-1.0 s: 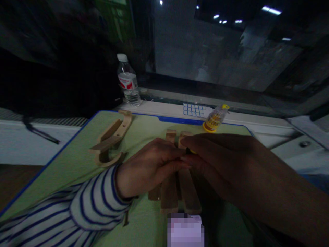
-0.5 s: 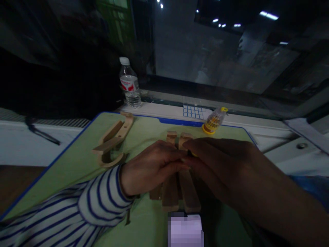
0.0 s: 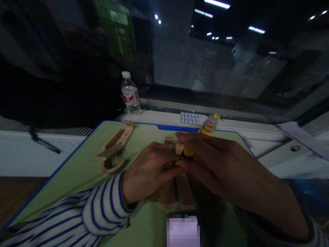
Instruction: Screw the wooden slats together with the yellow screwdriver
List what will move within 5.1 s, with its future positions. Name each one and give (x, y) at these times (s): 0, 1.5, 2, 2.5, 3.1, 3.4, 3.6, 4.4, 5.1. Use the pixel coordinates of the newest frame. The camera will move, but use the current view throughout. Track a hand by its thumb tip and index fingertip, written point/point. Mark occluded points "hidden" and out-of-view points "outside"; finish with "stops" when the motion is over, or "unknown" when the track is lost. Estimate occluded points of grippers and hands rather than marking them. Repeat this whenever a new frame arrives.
yellow and black screwdriver: (187, 152) (184, 163) (185, 157) (183, 156) hidden hidden hidden (185, 158) (186, 161)
left hand: (187, 167)/(184, 169) (184, 166)/(187, 172) (189, 167)/(185, 169) (186, 167)/(189, 172) (185, 166)/(192, 170) (183, 166)/(189, 171) (183, 167)/(189, 169) (187, 166)/(189, 166) (185, 166)/(189, 171)
right hand: (187, 163)/(177, 142) (191, 165)/(177, 154) (189, 165)/(177, 151) (191, 165)/(181, 159) (188, 163)/(180, 156) (187, 166)/(182, 158) (188, 164)/(182, 157) (191, 163)/(178, 152) (191, 164)/(182, 154)

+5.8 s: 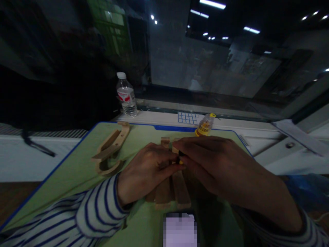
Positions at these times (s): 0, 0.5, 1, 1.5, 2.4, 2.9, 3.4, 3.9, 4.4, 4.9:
yellow and black screwdriver: (181, 158) (181, 159) (183, 155) (182, 160) (185, 157) (232, 160) (233, 188) (235, 202) stops
left hand: (183, 165)/(180, 169) (182, 165)/(187, 168) (182, 165)/(183, 168) (181, 166)/(188, 167) (180, 165)/(189, 156) (167, 195)/(175, 177) (161, 207)/(170, 190) (160, 209)/(169, 193) (159, 211)/(169, 195) (159, 199)/(161, 172)
right hand: (186, 161)/(172, 149) (185, 161)/(176, 150) (183, 159)/(174, 148) (183, 161)/(177, 154) (191, 159)/(178, 147) (240, 172)/(235, 158) (239, 202)/(234, 189) (194, 206)/(188, 187) (195, 201)/(180, 191) (203, 195)/(201, 168)

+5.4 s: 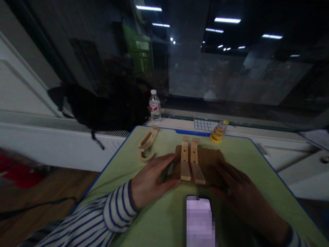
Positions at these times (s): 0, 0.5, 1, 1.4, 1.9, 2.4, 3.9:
curved wooden slat with two holes: (150, 140) (150, 140) (148, 139) (156, 139) (183, 151) (217, 146) (217, 164)
left hand: (176, 181)/(176, 156) (143, 154)/(139, 147) (146, 152)/(150, 150) (137, 143)/(140, 142) (181, 169)/(177, 171) (206, 157)/(201, 169) (199, 185)/(198, 180)
right hand: (213, 189)/(214, 166) (215, 184)/(208, 170) (172, 158)/(173, 155) (170, 152)/(170, 153) (175, 159)/(172, 155) (244, 119)/(219, 128) (216, 142)/(215, 146)

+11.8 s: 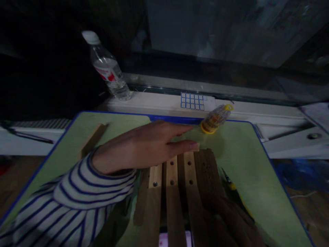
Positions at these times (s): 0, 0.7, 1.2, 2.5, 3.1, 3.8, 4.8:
left hand: (197, 145)/(195, 134) (81, 181)/(107, 152) (96, 214)/(110, 201) (122, 193)/(129, 182) (111, 194)/(124, 182) (110, 208)/(121, 194) unknown

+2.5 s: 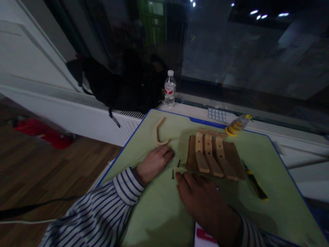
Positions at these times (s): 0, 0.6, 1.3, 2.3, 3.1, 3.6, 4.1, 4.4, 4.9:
small dark screw: hidden hidden (172, 152) (184, 178) hidden hidden hidden hidden hidden
left hand: (172, 158)/(174, 154) (166, 156)/(172, 153) (171, 159)/(174, 156) (178, 177)/(181, 177) (258, 144)/(264, 155) (236, 129)/(240, 130) (213, 129)/(208, 116) (202, 135)/(197, 122) (200, 138)/(197, 124)
right hand: (185, 187)/(177, 175) (187, 188)/(176, 176) (187, 190)/(178, 177) (192, 190)/(185, 175) unknown

